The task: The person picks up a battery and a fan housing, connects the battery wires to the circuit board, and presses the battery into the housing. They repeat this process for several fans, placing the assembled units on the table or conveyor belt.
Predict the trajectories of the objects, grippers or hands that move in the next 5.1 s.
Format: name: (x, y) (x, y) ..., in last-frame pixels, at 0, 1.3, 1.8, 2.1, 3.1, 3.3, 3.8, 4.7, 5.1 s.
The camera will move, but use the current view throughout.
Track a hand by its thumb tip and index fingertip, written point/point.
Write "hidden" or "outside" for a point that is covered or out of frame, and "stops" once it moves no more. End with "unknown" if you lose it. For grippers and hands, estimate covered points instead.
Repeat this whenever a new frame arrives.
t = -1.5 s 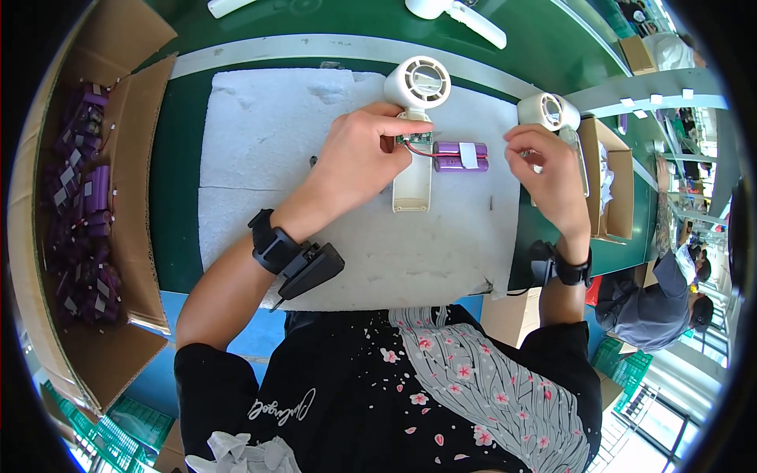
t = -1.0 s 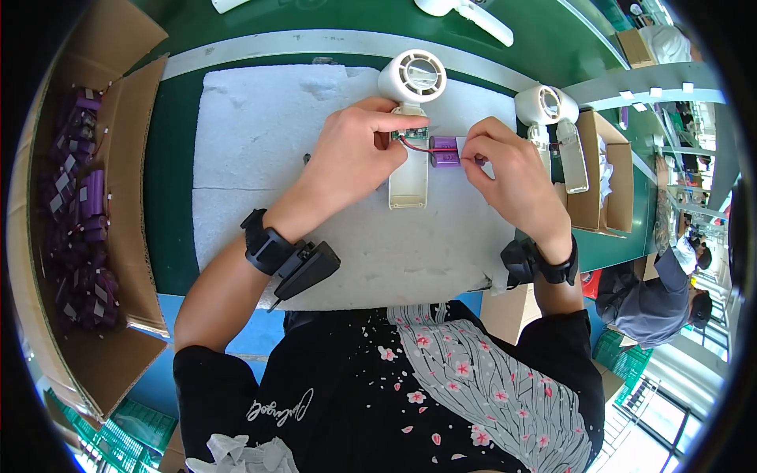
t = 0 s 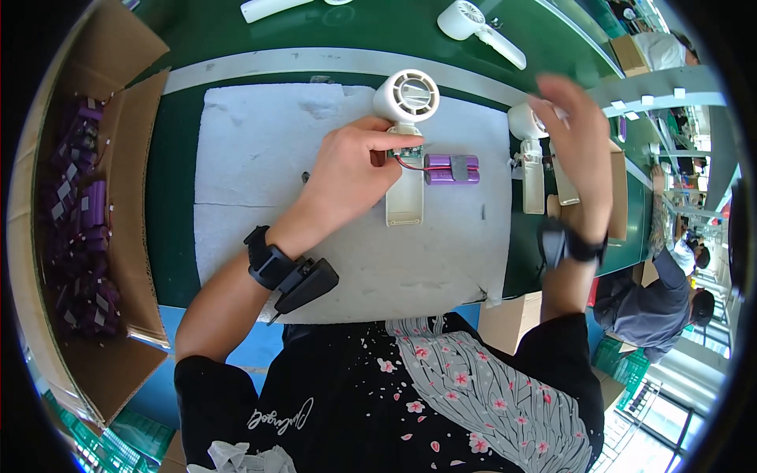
white handheld fan housing: (406, 130) (400, 136) (400, 141) (396, 142) (407, 129) (410, 126) (412, 124) (406, 129) (404, 127)
purple battery pack: (452, 169) (452, 169) (452, 169) (452, 169) (462, 205) (458, 209) (458, 211) (412, 194) (412, 188)
white handheld fan housing: (290, 5) (324, 0) (352, 3) (308, 41) (208, 150) stops
left hand: (393, 164)/(424, 142) (411, 164)/(440, 145) (417, 165)/(445, 145) (414, 164)/(439, 147) (400, 162)/(425, 135) (400, 165)/(423, 140) (408, 164)/(425, 140) (398, 155)/(421, 140) (402, 157)/(425, 139)
right hand: (539, 98)/(550, 80) (342, 10)/outside (367, 12)/outside (328, 59)/(316, 30) (458, 212)/(437, 164) (471, 237)/(434, 172) (469, 259)/(438, 172) (423, 228)/(419, 178) (423, 222)/(433, 193)

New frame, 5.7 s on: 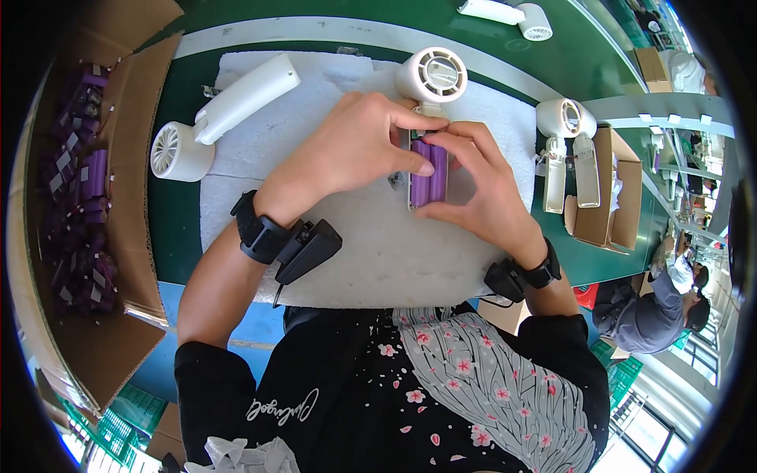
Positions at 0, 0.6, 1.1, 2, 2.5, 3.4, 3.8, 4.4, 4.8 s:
white handheld fan housing: (431, 111) (431, 111) (418, 46) (550, 24) stops
purple battery pack: (428, 173) (427, 173) (421, 89) (555, 41) stops
white handheld fan housing: (212, 123) (212, 123) (212, 123) (451, 105) (434, 132) (448, 122) (445, 135) stops
purple battery pack: hidden hidden hidden hidden hidden (454, 163) (504, 142) (464, 170) (462, 174)
small green circuit board: hidden hidden hidden hidden (400, 143) (399, 145) (398, 145) (417, 148) (410, 161)
left hand: (421, 170)/(441, 122) (419, 167)/(443, 120) (422, 131)/(434, 72) (433, 166)/(448, 147) (125, 119)/(111, 111) (440, 171)/(426, 135) (426, 166)/(420, 132) (421, 165)/(434, 147) (397, 156)/(426, 143)
right hand: (427, 206)/(432, 145) (434, 209)/(434, 153) (435, 115)/(432, 60) (459, 132)/(430, 108) (444, 149)/(461, 96) (484, 140)/(436, 131) (474, 131)/(465, 127) (437, 166)/(442, 154) (437, 174)/(438, 164)

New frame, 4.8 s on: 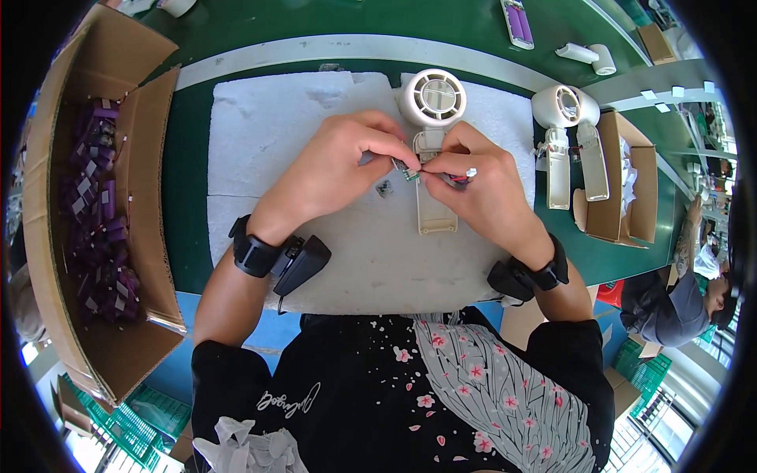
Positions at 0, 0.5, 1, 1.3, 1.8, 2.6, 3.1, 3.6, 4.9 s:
purple battery pack: (457, 179) (464, 176) (473, 173) (472, 174) (470, 177) (466, 175) (466, 177) (472, 169) (475, 174)
small green circuit board: (406, 169) (409, 163) (412, 159) (399, 148) (403, 145) (406, 139) (428, 147) (436, 148) (428, 156)
left hand: (389, 166)/(415, 150) (422, 180)/(423, 164) (420, 156)/(418, 157) (412, 158)/(418, 147) (398, 168)/(417, 136) (405, 165)/(407, 133) (404, 164)/(429, 131) (405, 162)/(424, 140) (416, 177)/(426, 142)
right hand: (432, 181)/(431, 170) (444, 176)/(441, 165) (436, 172)/(435, 154) (436, 169)/(432, 158) (433, 174)/(435, 168) (433, 163)/(436, 159) (432, 162)/(434, 133) (432, 163)/(435, 130) (443, 164)/(442, 145)

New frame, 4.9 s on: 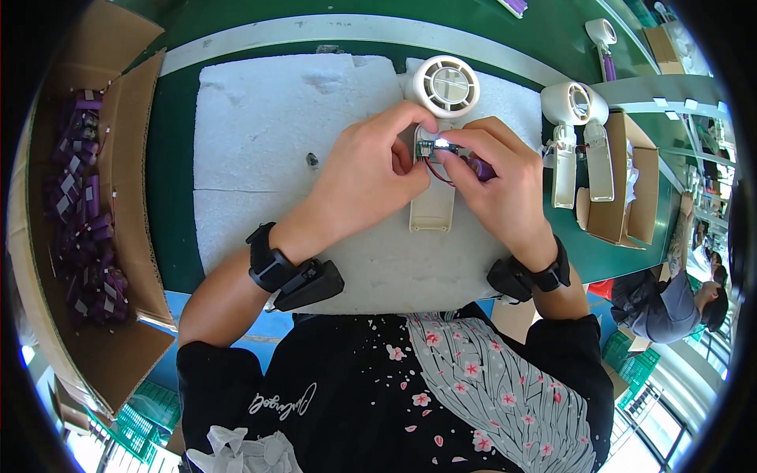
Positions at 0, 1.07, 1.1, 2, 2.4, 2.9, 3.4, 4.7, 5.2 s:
white handheld fan housing: (438, 129) (430, 127) (427, 125) (426, 116) stops
purple battery pack: (481, 169) (479, 170) (478, 165) (464, 159) (465, 158) (475, 149) (473, 151) (475, 195) (425, 189)
small green circuit board: (431, 147) (428, 146) (424, 142) (422, 136) (421, 135) (422, 132) (421, 131) (425, 133) (428, 138)
white adhesive backing strip: hidden (485, 171) (482, 165) (475, 156) (475, 154) (488, 147) (485, 147) hidden hidden
left hand: (418, 169)/(430, 132) (409, 154)/(437, 137) (407, 153)/(435, 135) (404, 149)/(430, 126) (401, 151)/(426, 127) (405, 146)/(428, 122) (403, 148)/(425, 126) (417, 146)/(435, 123) (407, 146)/(437, 124)
right hand: (447, 157)/(447, 137) (474, 175)/(473, 146) (477, 169)/(479, 141) (486, 171)/(490, 167) (486, 172)/(491, 172) (506, 145)/(503, 137) (491, 153)/(497, 141) (487, 247)/(456, 142) (430, 230)/(425, 158)

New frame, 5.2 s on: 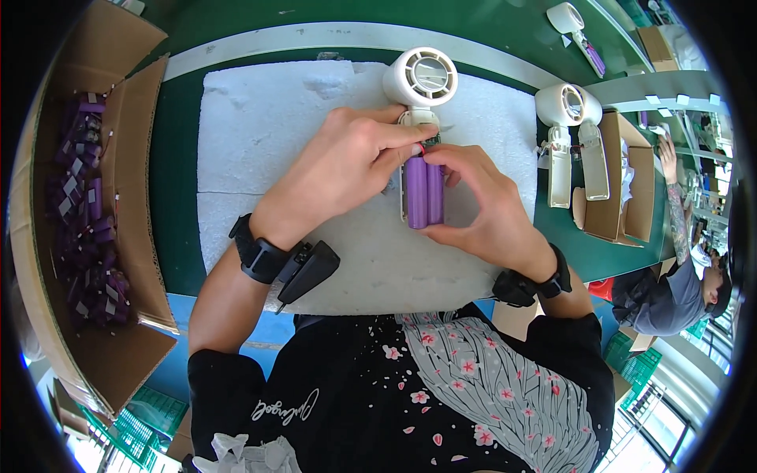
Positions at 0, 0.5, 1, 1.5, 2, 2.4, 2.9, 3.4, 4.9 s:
white handheld fan housing: (420, 119) (419, 117) (421, 115) (416, 55) outside stops
purple battery pack: (423, 192) (422, 181) (419, 179) (432, 107) (479, 55) (508, 26) stops
white handheld fan housing: hidden hidden hidden outside outside outside (418, 26) (427, 124) (431, 129)
small green circuit board: hidden hidden hidden hidden hidden hidden hidden (394, 121) (394, 160)
left hand: (406, 149)/(434, 127) (406, 151)/(435, 129) (407, 177)/(422, 128) (405, 134)/(410, 81) (403, 127)/(410, 98) (406, 117)/(412, 104) (206, 75)/(204, 50) (121, 188)/(122, 186) (398, 175)/(413, 159)
right hand: (429, 231)/(423, 160) (432, 219)/(437, 190) (424, 215)/(418, 150) (434, 140)/(429, 77) outside outside (465, 46)/(441, 16) (451, 154)/(451, 122) (432, 171)/(436, 157)

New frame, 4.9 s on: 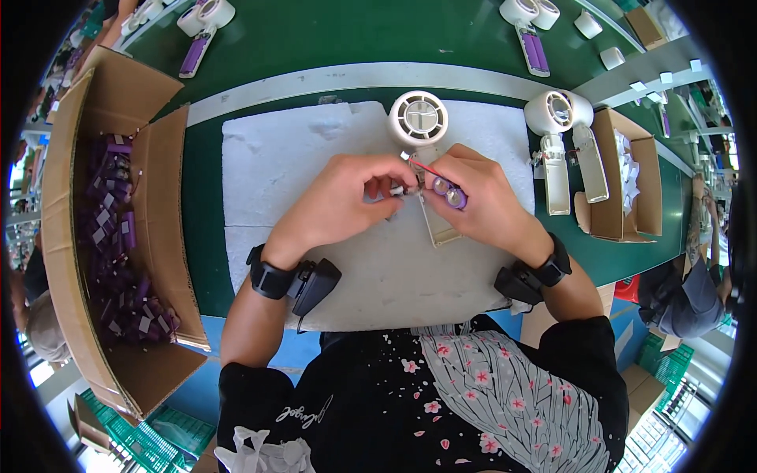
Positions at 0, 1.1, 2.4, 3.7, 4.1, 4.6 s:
purple battery pack: (447, 190) (459, 197) (457, 193) (453, 181) (463, 182) (462, 190)
small green circuit board: (399, 189) (393, 174) (407, 165) (426, 165) (425, 170) (420, 177)
left hand: (401, 202)/(412, 187) (402, 193)/(409, 177) (395, 184)/(408, 159) (398, 179)/(413, 160) (405, 188)/(415, 160) (411, 196)/(408, 167)
right hand: (432, 196)/(433, 183) (425, 189)/(423, 177) (424, 193)/(419, 182) (423, 177)/(417, 148) (429, 177)/(428, 151) (432, 181)/(426, 158)

